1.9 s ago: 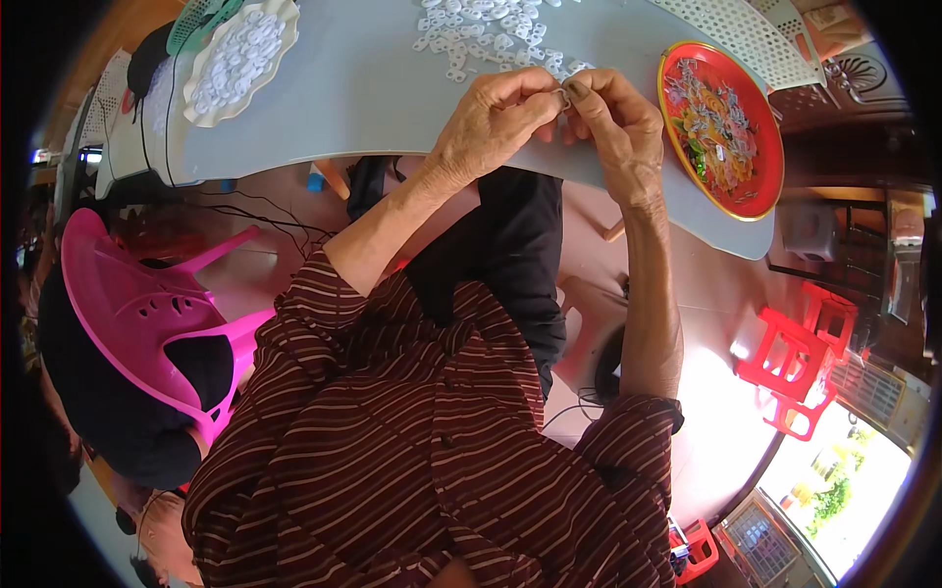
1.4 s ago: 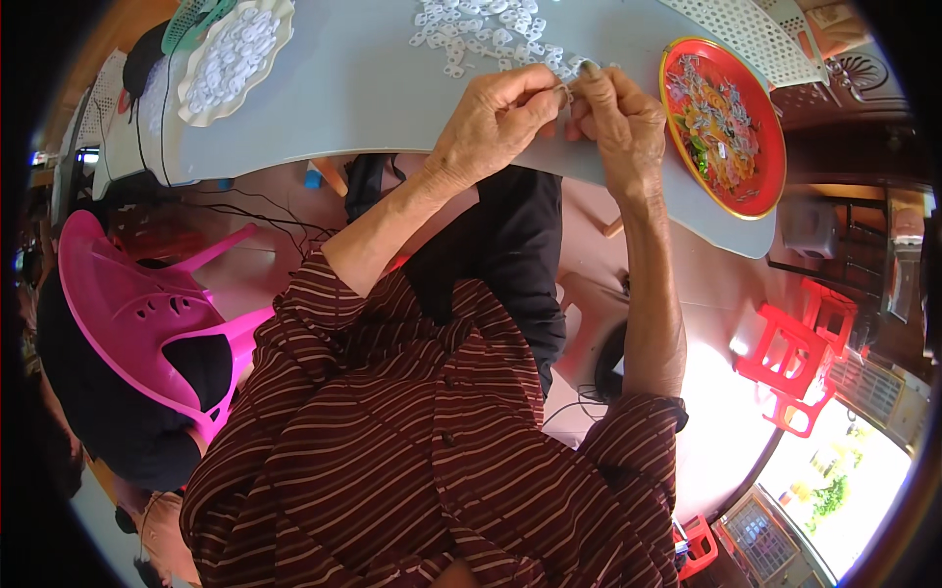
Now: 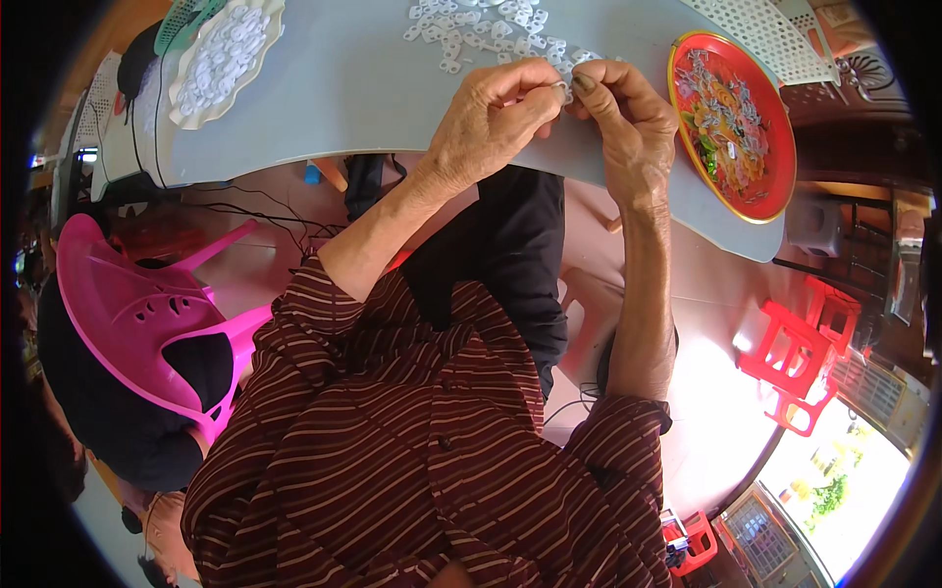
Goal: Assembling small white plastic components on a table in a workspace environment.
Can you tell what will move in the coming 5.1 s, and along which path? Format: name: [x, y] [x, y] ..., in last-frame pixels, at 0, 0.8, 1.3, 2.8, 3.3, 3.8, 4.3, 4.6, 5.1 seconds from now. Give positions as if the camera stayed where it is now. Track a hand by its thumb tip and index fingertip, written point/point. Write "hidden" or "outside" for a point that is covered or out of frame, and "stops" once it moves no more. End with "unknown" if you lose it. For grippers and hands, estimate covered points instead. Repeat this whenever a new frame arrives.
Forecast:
small white plastic piece with holes: [567, 91] [533, 90] [539, 95] [563, 94] [563, 95] [563, 99] [568, 101] [566, 83] [566, 80]
left hand: [560, 95]/[560, 106] [525, 93]/[530, 101] [527, 101]/[533, 107] [556, 94]/[558, 109] [558, 99]/[556, 110] [556, 102]/[548, 116] [560, 109]/[548, 118] [562, 101]/[554, 107] [561, 99]/[557, 109]
right hand: [577, 83]/[574, 71] [625, 36]/[616, 28] [617, 26]/[611, 23] [576, 97]/[574, 82] [582, 91]/[588, 71] [577, 96]/[589, 73] [574, 96]/[572, 100] [573, 78]/[574, 102] [572, 78]/[568, 95]

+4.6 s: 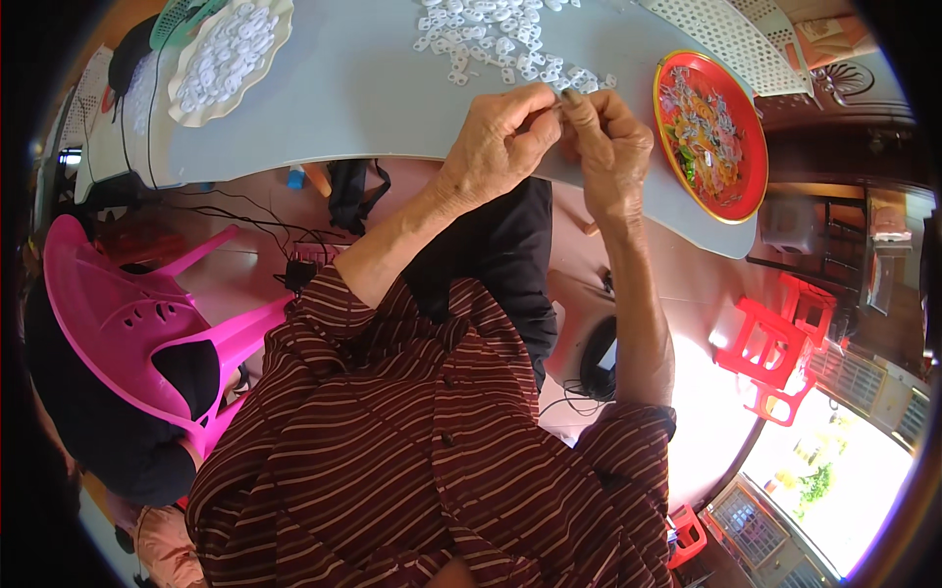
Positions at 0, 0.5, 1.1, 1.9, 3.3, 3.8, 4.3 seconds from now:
small white plastic piece with holes: [561, 97] [561, 95] [580, 92] hidden [596, 86] [584, 91] hidden
left hand: [557, 114]/[549, 119] [556, 112]/[551, 121] [551, 44]/[540, 44] [532, 30]/[527, 30] [571, 76]/[557, 89] [579, 65]/[570, 80] [565, 92]/[571, 97]

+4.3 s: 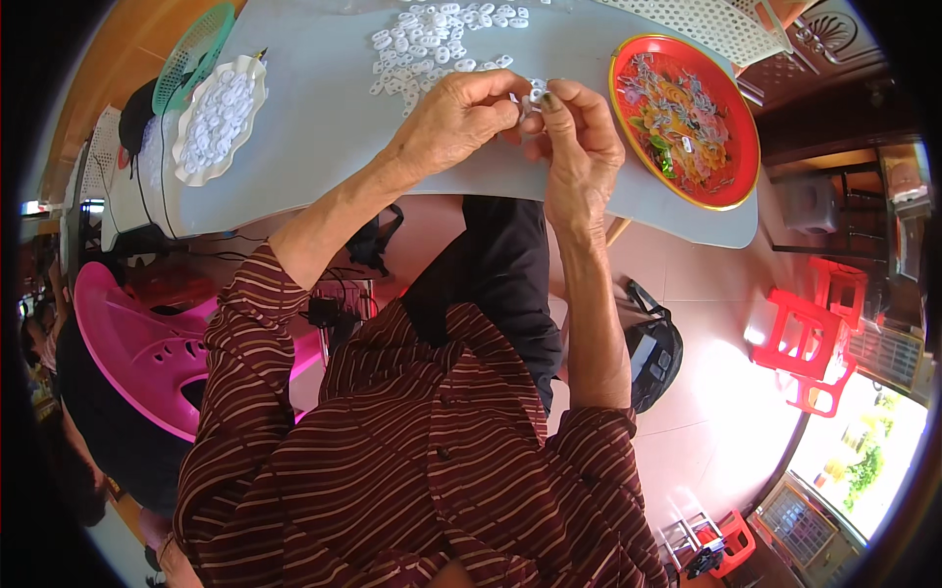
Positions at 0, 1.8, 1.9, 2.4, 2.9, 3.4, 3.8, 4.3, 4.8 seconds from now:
white oval plastic cover: [537, 91] [520, 94] [520, 94] [517, 94] [508, 115] [508, 109] [509, 109] [510, 109] [485, 84]
left hand: [517, 105]/[527, 110] [502, 88]/[520, 65] [502, 90]/[520, 67] [508, 89]/[504, 105] [495, 104]/[492, 115] [492, 105]/[489, 118] [495, 104]/[495, 113] [495, 105]/[494, 117] [473, 80]/[484, 105]
right hand: [554, 97]/[552, 87] [526, 110]/[539, 95] [527, 109]/[538, 94] [520, 113]/[531, 89] [498, 132]/[512, 105] [503, 132]/[514, 101] [506, 132]/[519, 98] [507, 128]/[521, 97] [512, 127]/[523, 96]

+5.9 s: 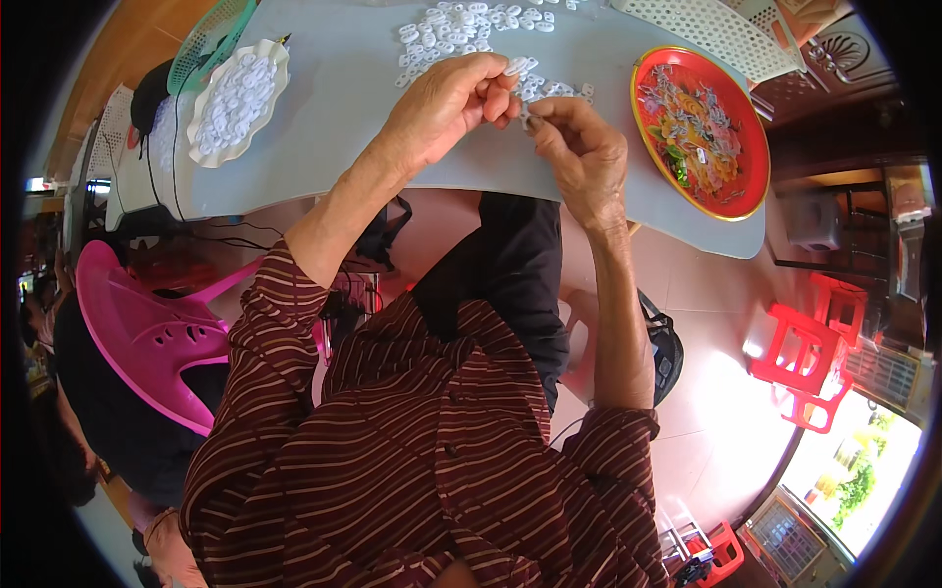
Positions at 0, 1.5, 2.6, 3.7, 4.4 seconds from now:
white oval plastic cover: [517, 68] [498, 98] [511, 76] [512, 72] [517, 83]
left hand: [505, 62]/[511, 95] [484, 88]/[485, 122] [501, 75]/[498, 109] [503, 67]/[501, 104] [509, 76]/[503, 107]
right hand: [534, 125]/[535, 114] [700, 141]/[707, 139] [545, 111]/[538, 100] [545, 114]/[539, 100] [540, 113]/[528, 98]

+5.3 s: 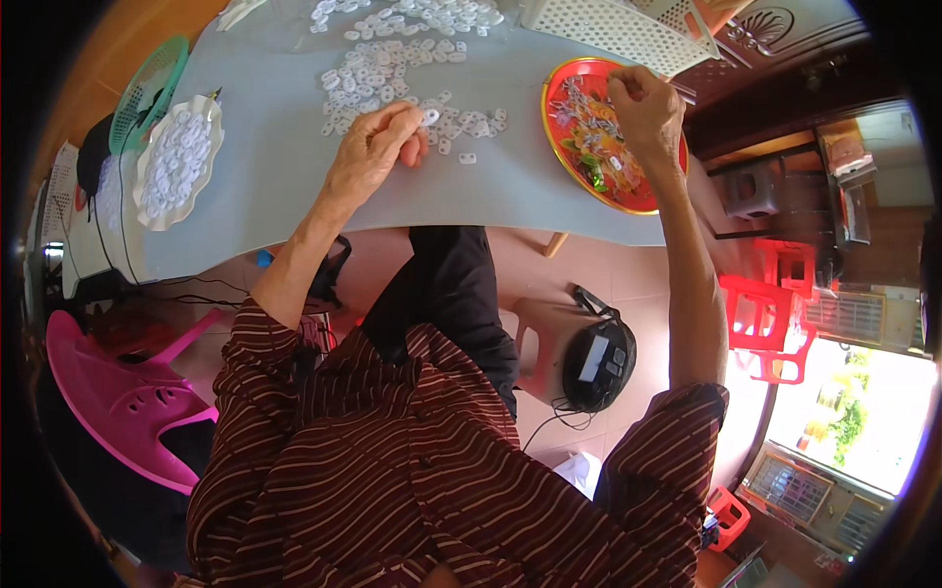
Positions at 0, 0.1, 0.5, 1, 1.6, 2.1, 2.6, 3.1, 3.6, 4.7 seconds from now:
left hand: [417, 112]/[417, 143] [420, 106]/[418, 137] [416, 110]/[424, 138] [430, 102]/[443, 113] [416, 99]/[407, 112] [423, 121]/[415, 121] [395, 129]/[397, 123] [348, 170]/[352, 159] [339, 157]/[341, 146] [397, 156]/[400, 162]
right hand: [614, 78]/[615, 75] [641, 104]/[640, 104] [584, 125]/[589, 123] [442, 126]/[453, 117] [467, 143]/[470, 143] [515, 134]/[511, 133] [500, 155]/[500, 152] [406, 185]/[397, 181] [422, 175]/[422, 165] [425, 159]/[429, 139]

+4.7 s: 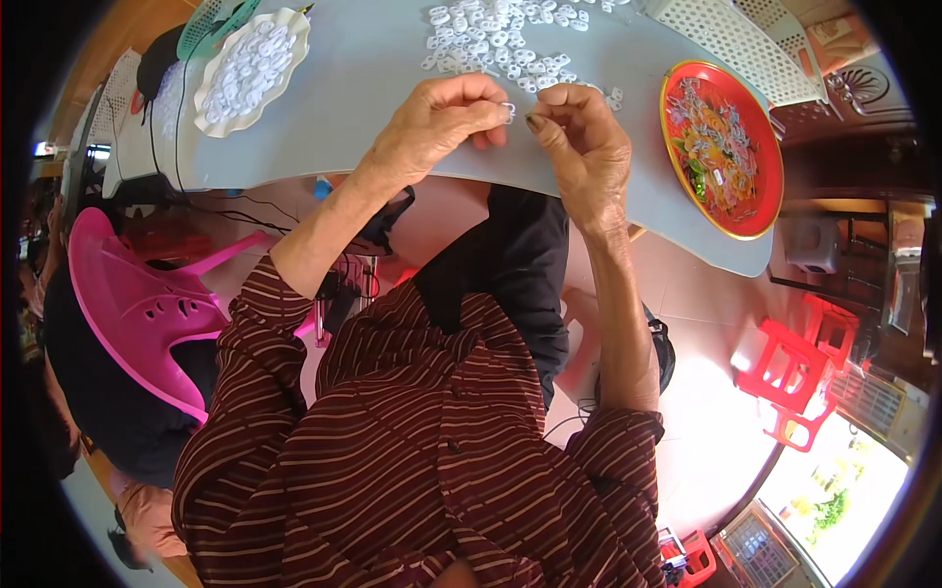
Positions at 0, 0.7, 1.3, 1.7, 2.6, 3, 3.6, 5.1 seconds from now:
small white plastic piece with holes: [509, 112] [526, 114] [531, 123] [525, 123] [534, 114] [548, 117] [561, 102] [557, 104]
left hand: [506, 109]/[507, 117] [519, 114]/[518, 127] [527, 120]/[526, 132] [521, 126]/[527, 131] [523, 115]/[537, 120] [523, 50]/[512, 46] [533, 63]/[531, 64] [547, 69]/[548, 72]
right hand: [534, 121]/[543, 100] [539, 125]/[548, 108] [542, 122]/[548, 109] [535, 121]/[541, 121] [544, 114]/[546, 120] [550, 121]/[552, 122] [561, 109]/[558, 112] [561, 109]/[565, 101]

